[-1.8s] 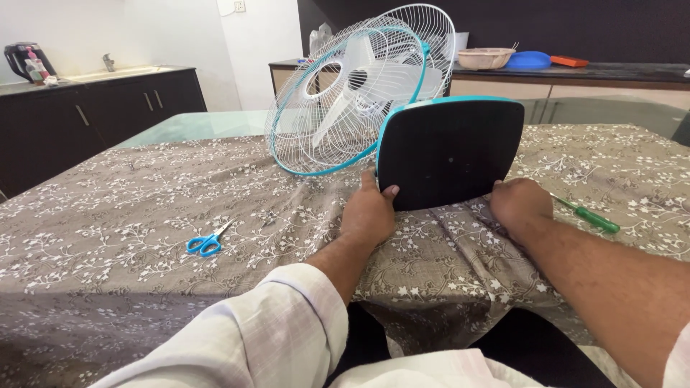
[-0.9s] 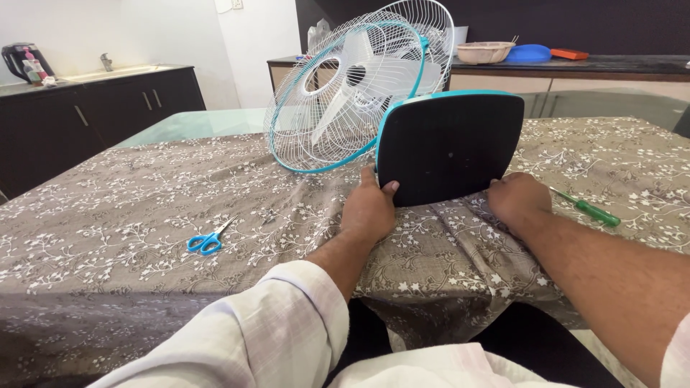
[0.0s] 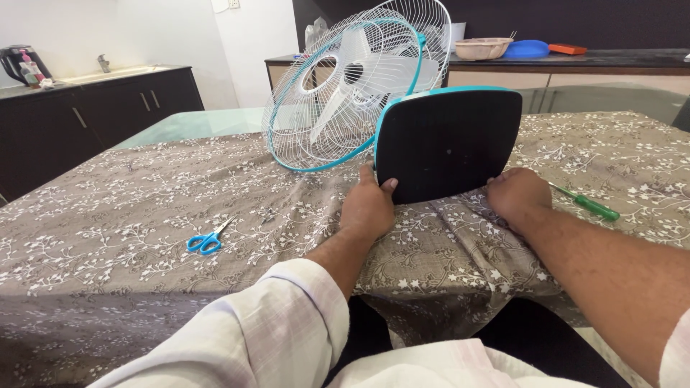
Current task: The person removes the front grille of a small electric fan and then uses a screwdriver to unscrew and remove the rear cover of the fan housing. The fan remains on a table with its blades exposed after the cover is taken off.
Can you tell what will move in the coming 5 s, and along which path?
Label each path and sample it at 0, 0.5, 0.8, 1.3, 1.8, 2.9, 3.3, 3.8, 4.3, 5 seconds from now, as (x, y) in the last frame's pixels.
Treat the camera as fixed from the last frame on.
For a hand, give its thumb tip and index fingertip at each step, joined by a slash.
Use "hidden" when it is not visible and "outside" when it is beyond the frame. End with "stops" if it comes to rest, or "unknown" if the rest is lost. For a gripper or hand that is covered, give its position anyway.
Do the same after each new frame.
black plastic base cover: (448, 145) (448, 147) (450, 145) (450, 145) (450, 145) (450, 145) (450, 145) (450, 146) (452, 150) (473, 218)
small metal screws: hidden hidden hidden hidden (409, 201) (301, 213) (265, 218) stops
left hand: (392, 179)/(368, 166) (392, 181)/(368, 167) (398, 187)/(366, 166) (389, 179)/(373, 166) (408, 197)/(400, 207) (286, 212)/(272, 199) (378, 185)/(357, 140) (403, 202)/(374, 148) (407, 205)/(382, 165) (379, 200)/(388, 190)
right hand: (490, 182)/(500, 189) (496, 170)/(499, 179) (411, 197)/(415, 198) (412, 195)/(407, 200) (403, 205)/(403, 212) (407, 193)/(405, 209) (440, 147)/(457, 99) (430, 150)/(436, 87) (428, 149)/(446, 97) (473, 259)/(476, 237)

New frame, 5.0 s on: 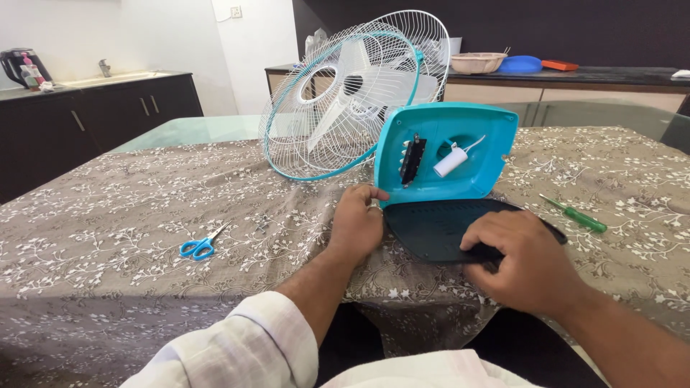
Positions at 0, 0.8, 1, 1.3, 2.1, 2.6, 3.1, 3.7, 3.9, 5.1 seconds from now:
black plastic base cover: (466, 228) (455, 241) (457, 240) (464, 240) (490, 233) (481, 195) (476, 188) (477, 171) (460, 170) (434, 162)
left hand: (374, 208)/(383, 199) (386, 223)/(375, 211) (396, 238)/(379, 238) (400, 236)/(387, 236) (375, 232)/(385, 217) (367, 215)/(395, 215) (390, 212)/(386, 197) (393, 194)/(382, 192) (391, 192)/(380, 189) (367, 179)/(360, 171)
right hand: (466, 269)/(468, 247) (504, 231)/(518, 227) (502, 230)/(524, 227) (509, 221)/(527, 228) (525, 238)/(518, 229) (533, 209)/(542, 207) (540, 208)/(562, 202) (515, 174)/(521, 165) (505, 171)/(511, 166) (478, 162)/(471, 165)

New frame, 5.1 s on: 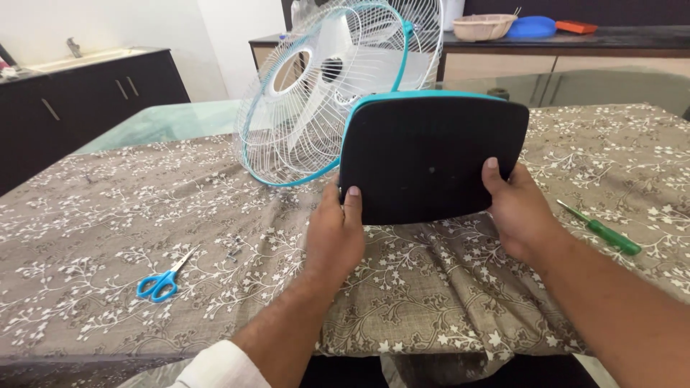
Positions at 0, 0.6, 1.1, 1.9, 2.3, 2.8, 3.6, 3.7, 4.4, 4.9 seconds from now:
black plastic base cover: (433, 161) (439, 165) (442, 156) (441, 144) (450, 148) (456, 153) (446, 164) stops
left hand: (353, 189)/(346, 176) (351, 148)/(358, 153) (358, 131)/(363, 156) (353, 118)/(371, 131) (368, 126)/(376, 137) (374, 133)/(380, 151) (388, 207)/(367, 193) (389, 209)/(367, 195) (404, 113)/(393, 119) (404, 126)/(391, 133)
right hand: (488, 159)/(479, 159) (489, 164)/(479, 162) (489, 160)/(476, 166) (529, 128)/(484, 127) (535, 130)/(501, 129) (541, 134)/(493, 132) (534, 142)/(494, 137) (535, 141)/(497, 140) (563, 86)/(516, 100) (557, 90)/(515, 101)

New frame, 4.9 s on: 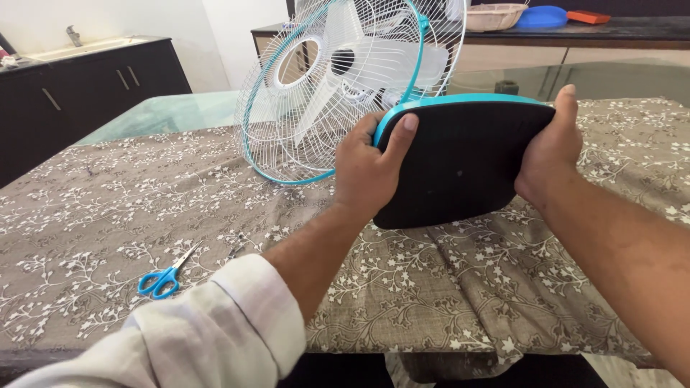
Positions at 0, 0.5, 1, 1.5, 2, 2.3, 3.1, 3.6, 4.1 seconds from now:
white and teal table fan: (370, 100) (366, 102) (366, 99) (371, 95) (368, 105) (364, 107) stops
left hand: (416, 124)/(401, 130) (404, 207)/(387, 182) (412, 175)/(384, 147) (437, 123)/(413, 115) (410, 213)/(376, 174) (398, 230)/(368, 196) (249, 221)/(244, 218) (245, 251)/(236, 246) (248, 251)/(232, 249)
right hand: (575, 88)/(530, 99) (540, 121)/(500, 118) (574, 107)/(501, 108) (576, 61)/(538, 93) (502, 165)/(501, 173) (490, 204)/(498, 183) (432, 175)/(431, 194) (440, 188)/(375, 218) (438, 190)/(378, 216)

